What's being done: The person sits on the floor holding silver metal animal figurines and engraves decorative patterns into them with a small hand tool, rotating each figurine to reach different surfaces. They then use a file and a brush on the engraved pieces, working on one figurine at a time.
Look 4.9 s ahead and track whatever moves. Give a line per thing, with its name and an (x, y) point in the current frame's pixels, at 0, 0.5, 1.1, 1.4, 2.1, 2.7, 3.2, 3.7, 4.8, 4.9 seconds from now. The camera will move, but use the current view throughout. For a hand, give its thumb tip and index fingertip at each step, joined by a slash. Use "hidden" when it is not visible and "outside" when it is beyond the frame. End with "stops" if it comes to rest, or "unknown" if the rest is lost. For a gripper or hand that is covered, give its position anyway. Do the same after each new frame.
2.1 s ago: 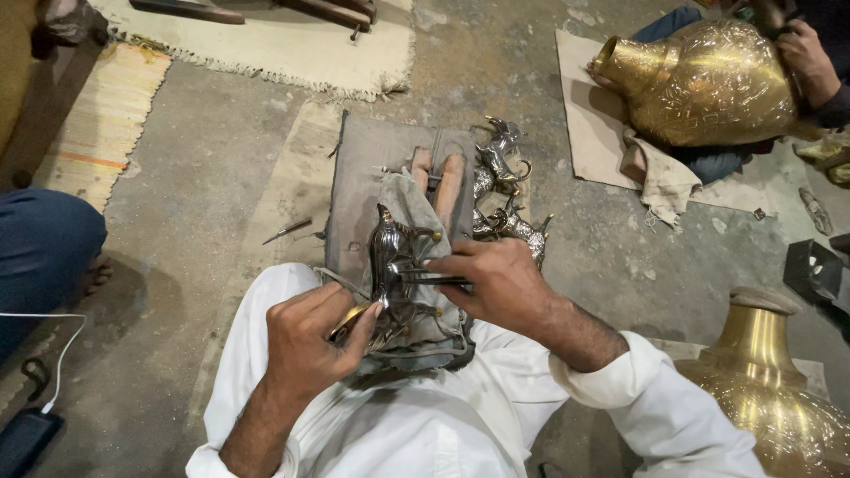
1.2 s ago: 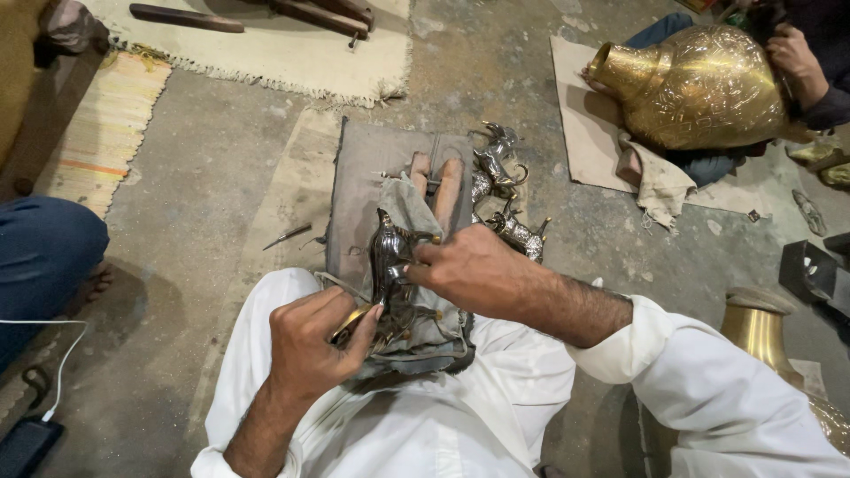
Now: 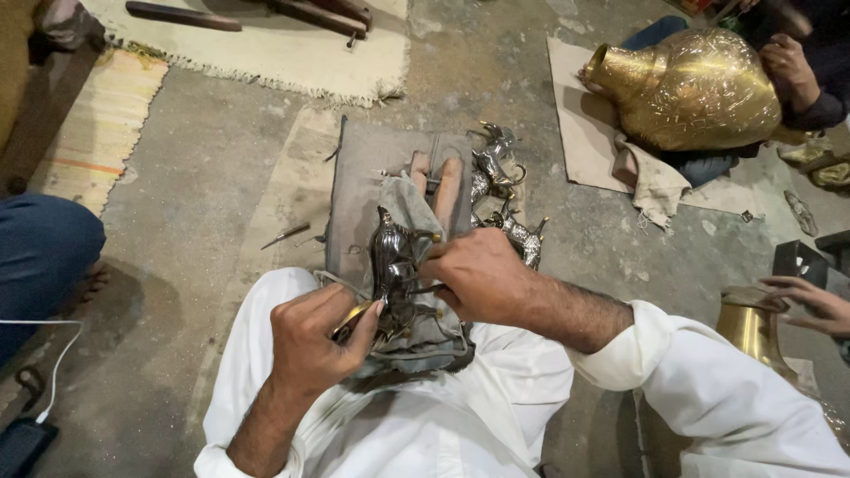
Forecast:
dark silver goat figurine with gold horns: (392, 266) (386, 264) (391, 267) (363, 237) (414, 263) (423, 245) (418, 254) (417, 252) (422, 245) (422, 246)
metal divider scribing tool: (425, 289) (444, 268) (463, 246) (482, 273) (508, 272) (492, 268) (489, 274) (457, 267) (429, 253) (428, 253)
left hand: (374, 305)/(351, 317) (373, 310)/(346, 321) (371, 293)/(351, 300) (420, 317)/(400, 329) (447, 327)/(451, 311) (447, 264)/(434, 191) (422, 282)/(406, 231) (419, 269)/(408, 226) (409, 274)/(421, 253) (407, 275)/(422, 255)
right hand: (447, 295)/(428, 280) (435, 278)/(425, 276) (453, 260)/(465, 272) (481, 281)/(470, 288) (503, 287)/(496, 272) (467, 291)/(479, 274) (481, 289)/(485, 259) (457, 279)/(459, 253) (457, 272)/(430, 260) (452, 270)/(429, 264)

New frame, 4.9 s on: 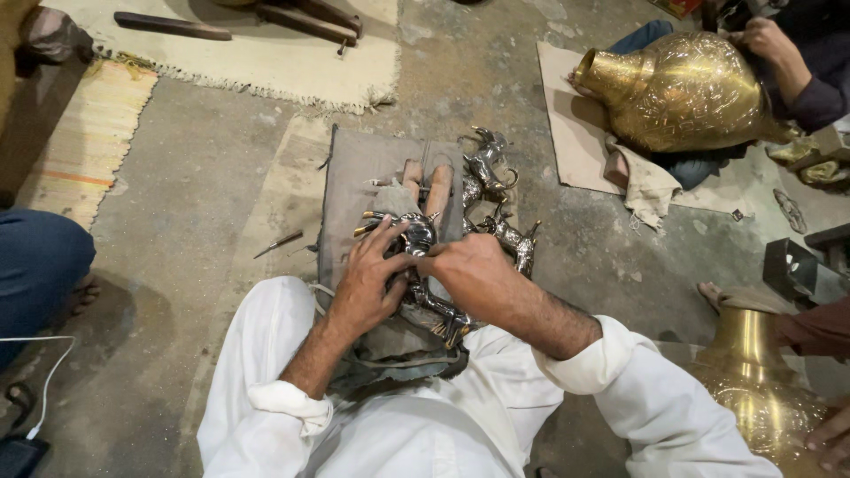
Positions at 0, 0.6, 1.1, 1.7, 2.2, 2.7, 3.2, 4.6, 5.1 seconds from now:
metal divider scribing tool: (422, 259) (416, 250) (411, 248) (429, 253) (420, 247) (429, 249) (437, 254) (488, 238) (477, 290)
left hand: (401, 281)/(416, 261) (411, 274)/(413, 259) (407, 275)/(409, 261) (389, 267)/(409, 238) (387, 275)/(410, 240) (388, 273)/(412, 237) (390, 272)/(413, 240) (381, 272)/(403, 232) (380, 276)/(402, 246)
right hand: (446, 276)/(423, 270) (451, 264)/(422, 260) (435, 258)/(405, 254) (455, 268)/(433, 259) (448, 262)/(444, 261) (449, 281)/(445, 270) (457, 282)/(450, 280) (477, 242)/(481, 229) (465, 292)/(475, 282)

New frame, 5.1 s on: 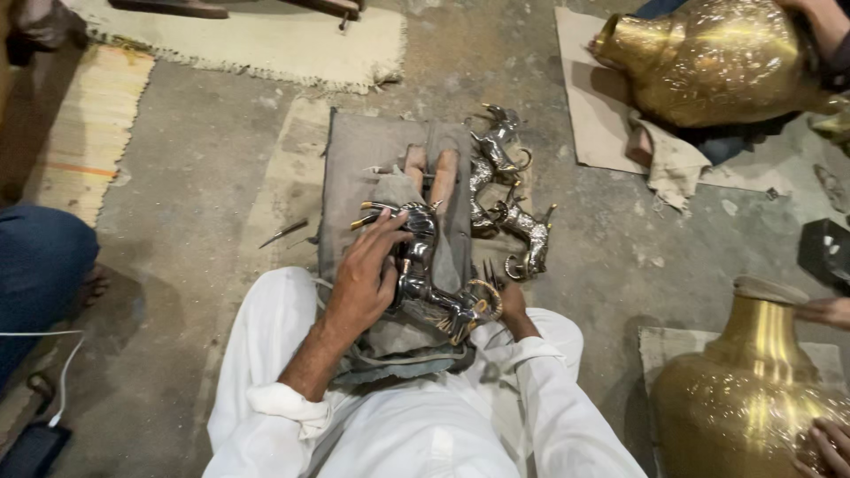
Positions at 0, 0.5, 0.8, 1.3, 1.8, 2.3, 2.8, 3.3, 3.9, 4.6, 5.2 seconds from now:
dark silver goat figurine with gold horns: (418, 255) (419, 263) (414, 270) (419, 272) (402, 245) (393, 245) stops
small engraving chisel: (283, 234) (283, 234) (285, 233) (297, 238) (262, 259) hidden hidden hidden hidden hidden hidden
grey cord strap: (388, 357) (388, 357) (388, 357) (388, 357) (388, 357) (388, 357) (408, 378) (407, 347) (418, 384) (438, 318) (396, 300)
left hand: (384, 266)/(407, 236) (273, 220)/(274, 206) (288, 236)/(277, 207) (290, 234)/(288, 225) (260, 266)/(269, 258) (431, 385)/(429, 365) (389, 391)/(394, 377) (384, 359)/(377, 327) (381, 393)/(374, 389) (418, 340)/(406, 347) (316, 245)/(312, 256)
right hand: (475, 278)/(486, 268) (523, 294)/(491, 279) (476, 313)/(474, 299) (476, 315)/(460, 326) (461, 286)/(443, 293) (457, 365)/(426, 348) (443, 375)/(445, 348) (466, 343)/(468, 318) (482, 374)/(484, 374) (485, 281)/(481, 285) (461, 301)/(458, 297)

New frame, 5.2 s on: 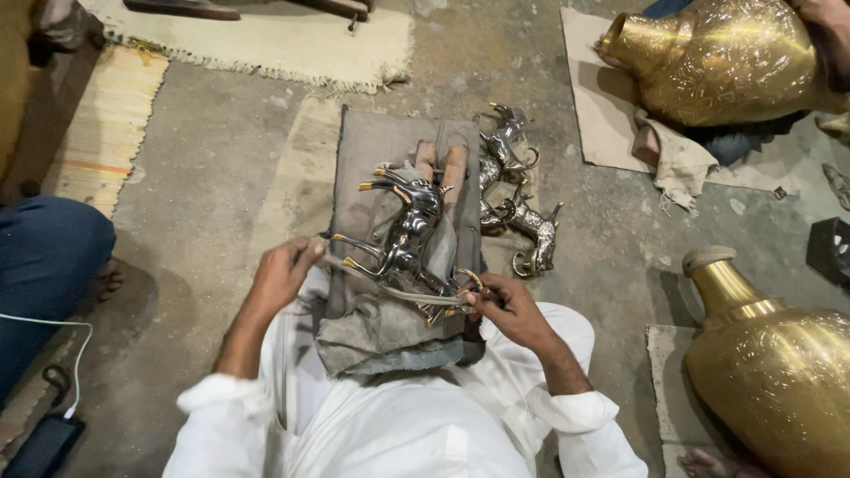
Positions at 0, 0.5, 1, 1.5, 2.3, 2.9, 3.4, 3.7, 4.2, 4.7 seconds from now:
small engraving chisel: hidden hidden hidden hidden hidden hidden (353, 284) (355, 245) (433, 227) (446, 234)
dark wooden striking stick: hidden hidden hidden hidden hidden hidden hidden hidden (504, 286) (533, 259)
left hand: (325, 242)/(321, 252) (337, 281)/(333, 270) (305, 243)/(314, 234) (355, 227)/(365, 210) (310, 230)/(310, 231) (362, 279)/(360, 264) (340, 264)/(358, 264) (363, 250)/(362, 228) (429, 256)/(425, 231) (436, 262)/(443, 224)
right hand: (469, 298)/(465, 294) (474, 304)/(469, 301) (473, 306)/(475, 297) (474, 309)/(476, 301) (469, 309)/(468, 299) (528, 293)/(508, 259) (509, 260)/(505, 245) (454, 279)/(455, 286) (491, 284)/(488, 269) (514, 277)/(523, 262)

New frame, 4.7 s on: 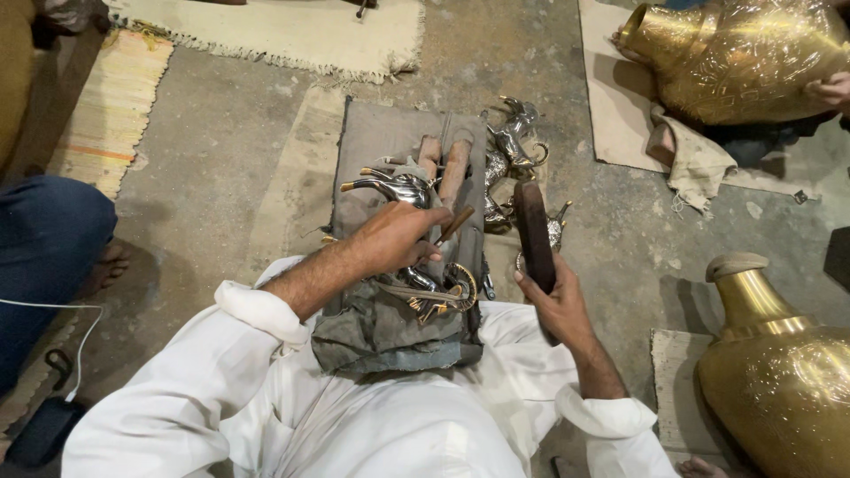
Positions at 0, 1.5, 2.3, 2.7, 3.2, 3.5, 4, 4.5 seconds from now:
small engraving chisel: (449, 231) (436, 228) (457, 242) (467, 262) (452, 247) (449, 245) (424, 232) (446, 244)
dark wooden striking stick: (538, 259) (533, 200) (546, 249) (573, 266) (575, 255) (543, 248) (538, 226) (547, 250)
left hand: (439, 259)/(447, 221) (432, 258)/(427, 227) (442, 268)/(451, 239) (440, 285)/(460, 263) (440, 274)/(447, 247) (437, 272)/(437, 247) (431, 259)/(418, 236) (438, 270)/(438, 245)
right hand: (518, 276)/(528, 261) (547, 237)/(547, 198) (553, 280)/(552, 242) (546, 291)/(561, 272) (546, 276)/(562, 261) (552, 268)/(546, 228) (550, 250)/(544, 213) (553, 271)/(552, 229)

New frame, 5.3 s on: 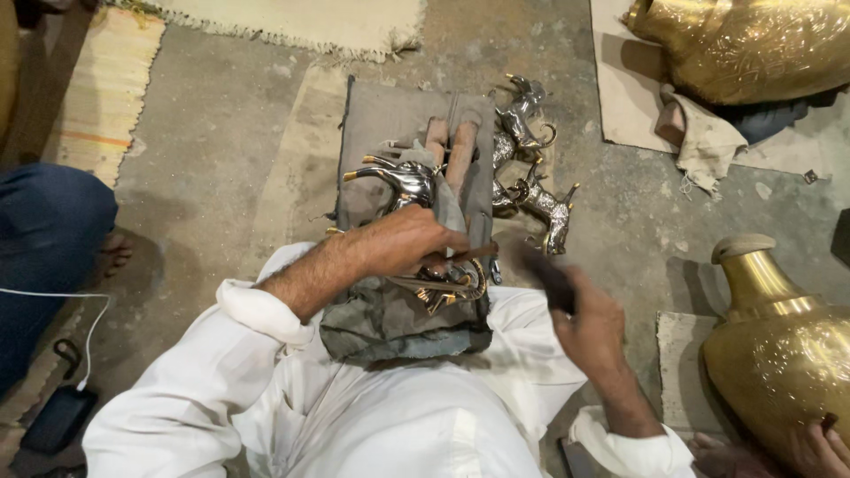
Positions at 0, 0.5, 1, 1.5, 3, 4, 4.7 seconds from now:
small engraving chisel: (469, 255) (450, 239) (429, 227) (439, 227) (448, 252) (447, 248) (465, 280)
dark wooden striking stick: (555, 283) (553, 241) (546, 188) (564, 211) (554, 256) (570, 244) (590, 311)
left hand: (443, 270)/(455, 254) (434, 259)/(440, 237) (428, 254)/(421, 221) (435, 255)/(427, 232) (420, 271)/(439, 251) (431, 268)/(444, 245) (430, 274)/(462, 271)
right hand: (557, 305)/(561, 268) (564, 255)/(561, 224) (562, 222)/(563, 178) (550, 231)/(567, 204) (567, 265)/(566, 238) (586, 256)/(579, 221) (567, 300)/(592, 285)

